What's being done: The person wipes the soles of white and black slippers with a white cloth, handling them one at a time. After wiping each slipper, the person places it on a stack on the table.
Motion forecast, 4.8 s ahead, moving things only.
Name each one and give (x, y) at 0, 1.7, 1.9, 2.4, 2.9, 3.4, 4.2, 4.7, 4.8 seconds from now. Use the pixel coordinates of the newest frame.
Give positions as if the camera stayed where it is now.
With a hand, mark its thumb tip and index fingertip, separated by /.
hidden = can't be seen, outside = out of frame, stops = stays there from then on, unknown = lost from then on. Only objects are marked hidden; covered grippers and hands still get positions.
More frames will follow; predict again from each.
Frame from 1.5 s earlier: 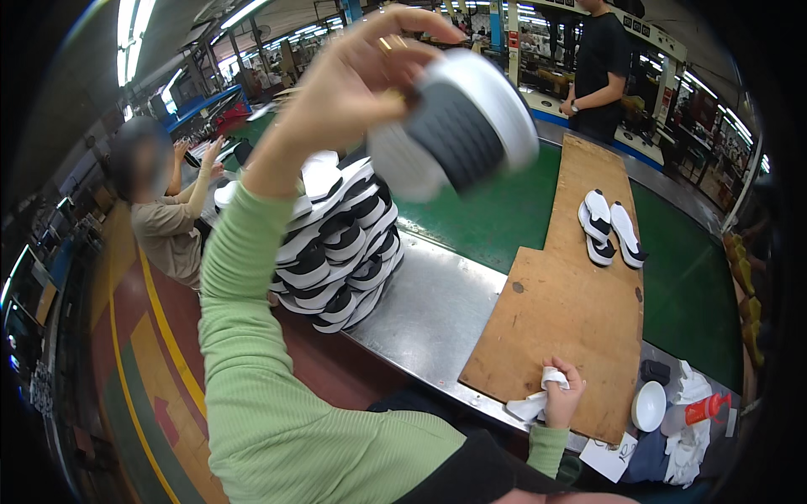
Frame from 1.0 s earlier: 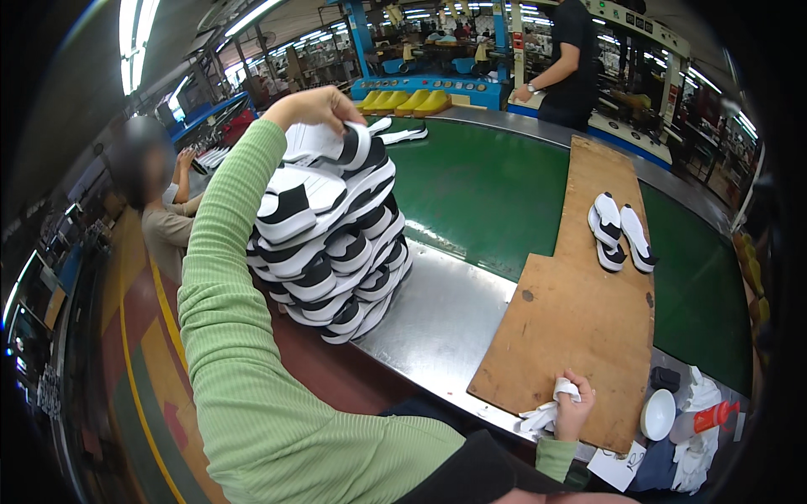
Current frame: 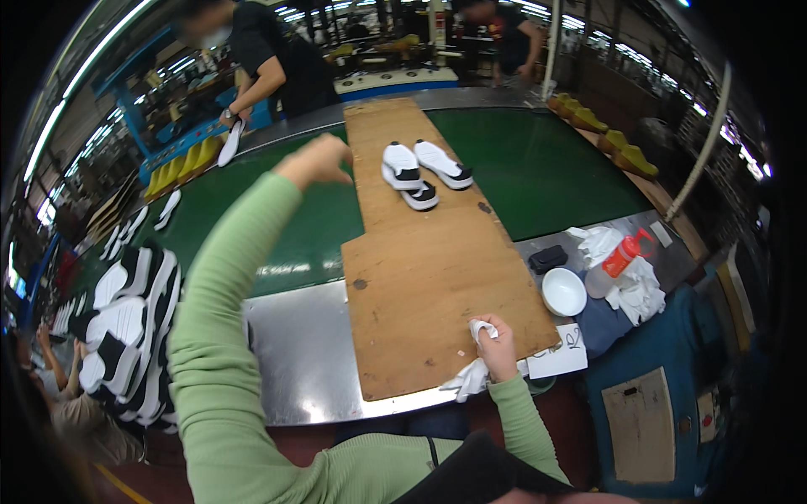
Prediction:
white wiping cloth: (477, 359) (475, 356) (539, 340) (564, 293) (561, 294) (433, 393) stops
white and black slipper sole: (443, 164) (472, 210) (472, 294) (393, 359) (317, 335) (363, 378) (359, 375) (367, 375) (366, 376)
left hand: (344, 183)/(348, 161) (477, 235)/(468, 229) (437, 361)/(426, 353) (323, 366)/(310, 354) (284, 310)/(280, 287) (393, 368)/(389, 348) (394, 378)/(393, 344) stops
right hand: (473, 331)/(469, 326) (482, 333)/(477, 327) (546, 311)/(549, 303) (561, 298)/(571, 284) (554, 271)/(560, 270) (409, 389)/(401, 354) (400, 387)/(404, 361) (404, 388)/(411, 365) (403, 390)/(413, 369)

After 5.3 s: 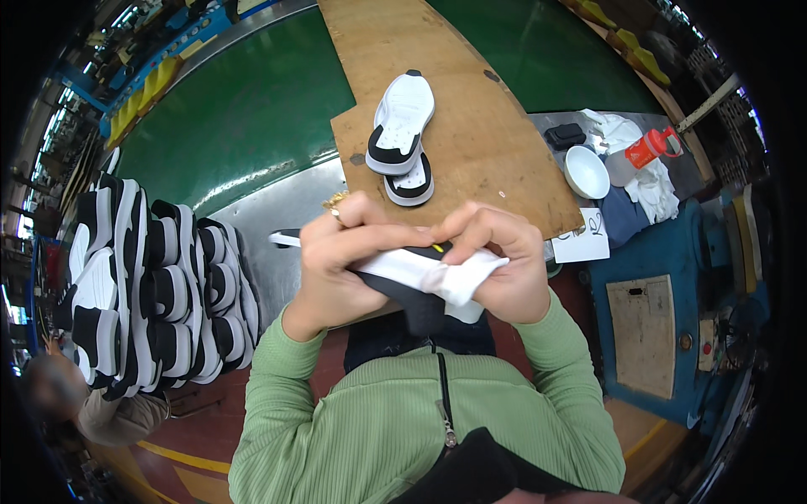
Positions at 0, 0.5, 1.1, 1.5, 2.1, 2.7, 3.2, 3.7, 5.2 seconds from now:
white wiping cloth: (464, 280) (427, 305) (455, 271) (460, 273) (474, 300) (465, 271) (435, 247) (450, 255) (476, 251)
white and black slipper sole: (401, 277) (350, 248) (377, 254) (377, 255) (391, 256) (373, 230) (363, 223) (364, 223) (287, 253)
left hand: (425, 269)/(423, 233) (325, 208)/(340, 181) (394, 239)/(380, 197) (391, 237)/(373, 196) (401, 239)/(395, 195) (420, 257)/(415, 216) (425, 250)/(403, 188) (427, 256)/(399, 187) (269, 225)/(234, 150)
right hand: (429, 286)/(450, 264) (397, 319)/(397, 221) (410, 272)/(430, 229) (408, 276)/(437, 253) (422, 300)/(454, 264) (454, 276)/(449, 258) (426, 256)/(422, 241) (432, 259)/(430, 241) (461, 230)/(455, 222)

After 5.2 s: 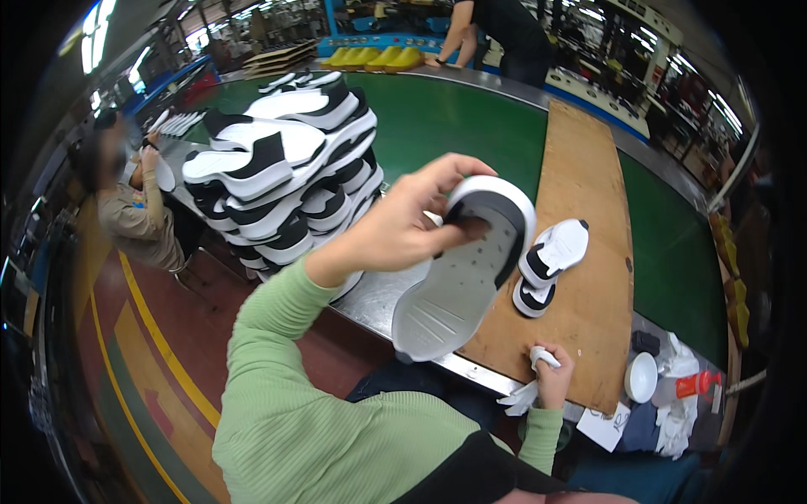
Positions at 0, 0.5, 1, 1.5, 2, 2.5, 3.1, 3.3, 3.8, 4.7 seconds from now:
white wiping cloth: (532, 378) (532, 376) (534, 377) (533, 377) (563, 396) (639, 379) (640, 377) (574, 379) (544, 379) (543, 384)
white and black slipper sole: (460, 267) (204, 20) (269, 82) (282, 136) (279, 124) stops
white and black slipper sole: (555, 251) (555, 251) (555, 251) (555, 251) (555, 251) (541, 231) (502, 287) (522, 333) (510, 342) (507, 347)
left hand: (480, 242)/(497, 184) (108, 16)/(126, 2) (280, 60)/(293, 62) (304, 108)/(317, 94) (500, 284)/(509, 244) (524, 226)/(498, 211) (505, 275)/(519, 253) (528, 331)/(546, 310) (521, 345)/(541, 322) (517, 352)/(537, 325)
right hand: (535, 355)/(535, 347) (538, 357)/(539, 347) (539, 359)/(540, 349) (537, 360)/(537, 352) (586, 365)/(584, 360) (636, 378)/(647, 375) (647, 359)/(647, 355) (575, 363)/(583, 339) (531, 360)/(546, 345) (517, 372)/(539, 362)

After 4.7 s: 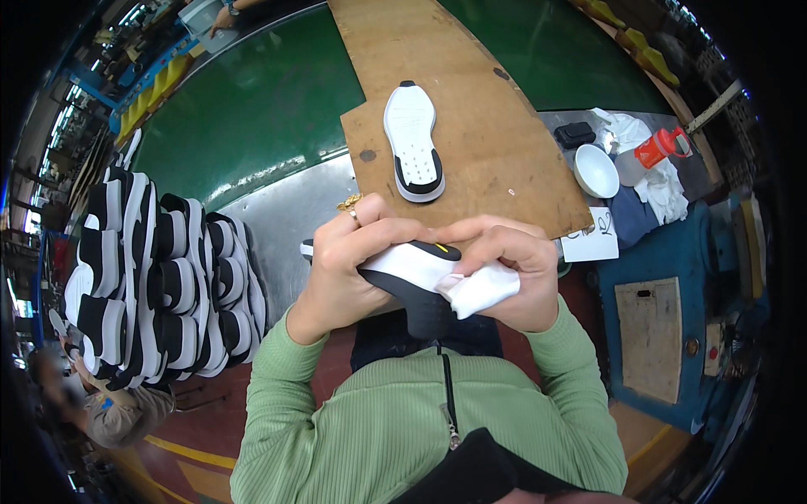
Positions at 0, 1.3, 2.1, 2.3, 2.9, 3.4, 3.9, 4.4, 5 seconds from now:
white wiping cloth: (482, 289) (477, 303) (461, 297) (435, 311) (482, 263) (470, 272) (463, 267) (465, 263) (444, 240)
white and black slipper sole: (410, 280) (407, 290) (354, 268) (329, 246) (382, 240) (376, 234) stops
left hand: (429, 271)/(425, 231) (426, 274)/(423, 244) (359, 226)/(355, 189) (308, 212)/(338, 162) (438, 261)/(454, 234) (424, 260)/(425, 209) (423, 260)/(418, 192) (425, 259)/(413, 189) (428, 255)/(408, 185)
right hand: (441, 298)/(458, 270) (440, 313)/(459, 290) (410, 308)/(407, 231) (399, 316)/(380, 211) (462, 260)/(472, 248) (448, 277)/(451, 260) (438, 273)/(438, 255) (442, 268)/(448, 245) (446, 249)/(442, 241)

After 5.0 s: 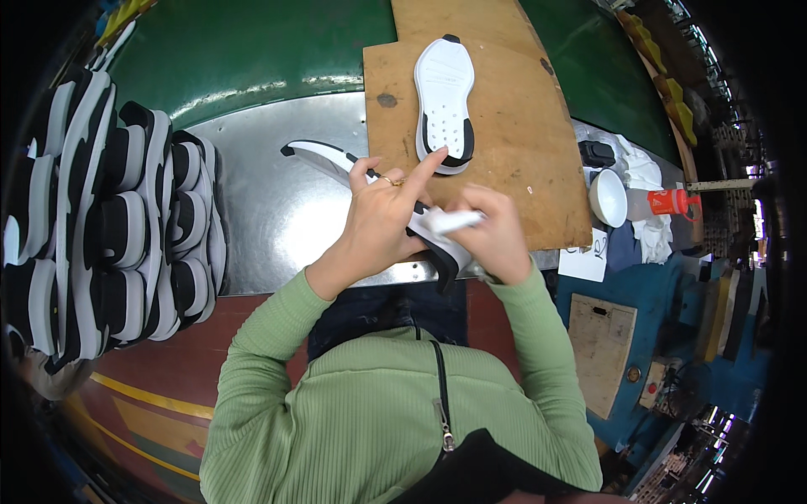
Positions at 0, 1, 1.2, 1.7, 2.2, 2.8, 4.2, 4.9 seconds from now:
white wiping cloth: (454, 222) (495, 243) (489, 216) (487, 211) (490, 207) (488, 208) (595, 194) (544, 282)
white and black slipper sole: (378, 195) (397, 190) (338, 179) hidden hidden (59, 121) hidden hidden
white and black slipper sole: (444, 103) (444, 103) (444, 103) (444, 103) (444, 103) (444, 103) (351, 142) (445, 252)
left hand: (434, 234)/(443, 153) (409, 211)/(433, 161) (320, 186)/(311, 64) unknown
right hand: (454, 232)/(451, 221) (482, 236)/(477, 211) (479, 201)/(478, 185) (480, 196)/(480, 185) (480, 197)/(483, 188) (481, 195)/(481, 188) (594, 197)/(605, 189) (526, 262)/(521, 210)

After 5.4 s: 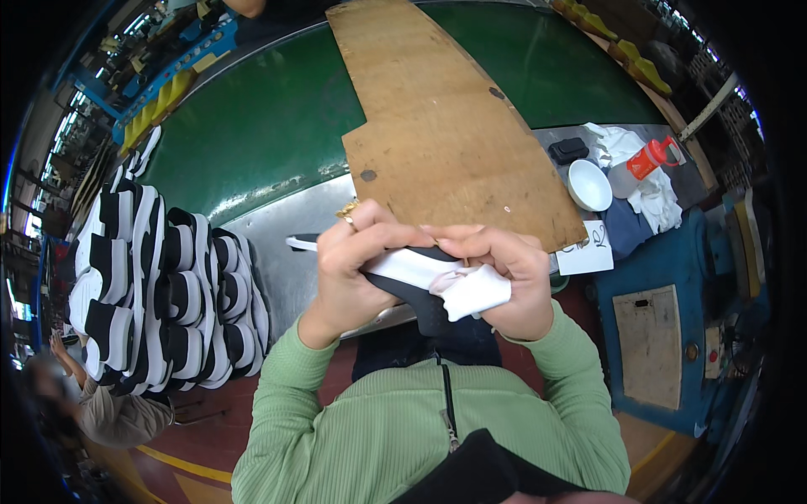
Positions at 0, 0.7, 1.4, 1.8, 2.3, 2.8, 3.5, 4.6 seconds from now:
white wiping cloth: (474, 291) (483, 298) (478, 298) (473, 294) (468, 294) (468, 297) (503, 254) (440, 235)
white and black slipper sole: (406, 277) (405, 280) (405, 283) (405, 283) (404, 282) (379, 272) (394, 222) (393, 225)
left hand: (427, 267)/(423, 238) (432, 269)/(425, 234) (426, 270)/(419, 239) (426, 268)/(418, 238) (424, 267)/(417, 237) (386, 241)/(374, 210) (449, 245)/(468, 222) (445, 259)/(421, 175)
right hand: (441, 292)/(438, 247) (441, 297)/(445, 257) (442, 312)/(449, 267) (438, 314)/(445, 267) (433, 310)/(442, 263) (425, 317)/(410, 238) (481, 255)/(495, 237) (432, 244)/(433, 225)

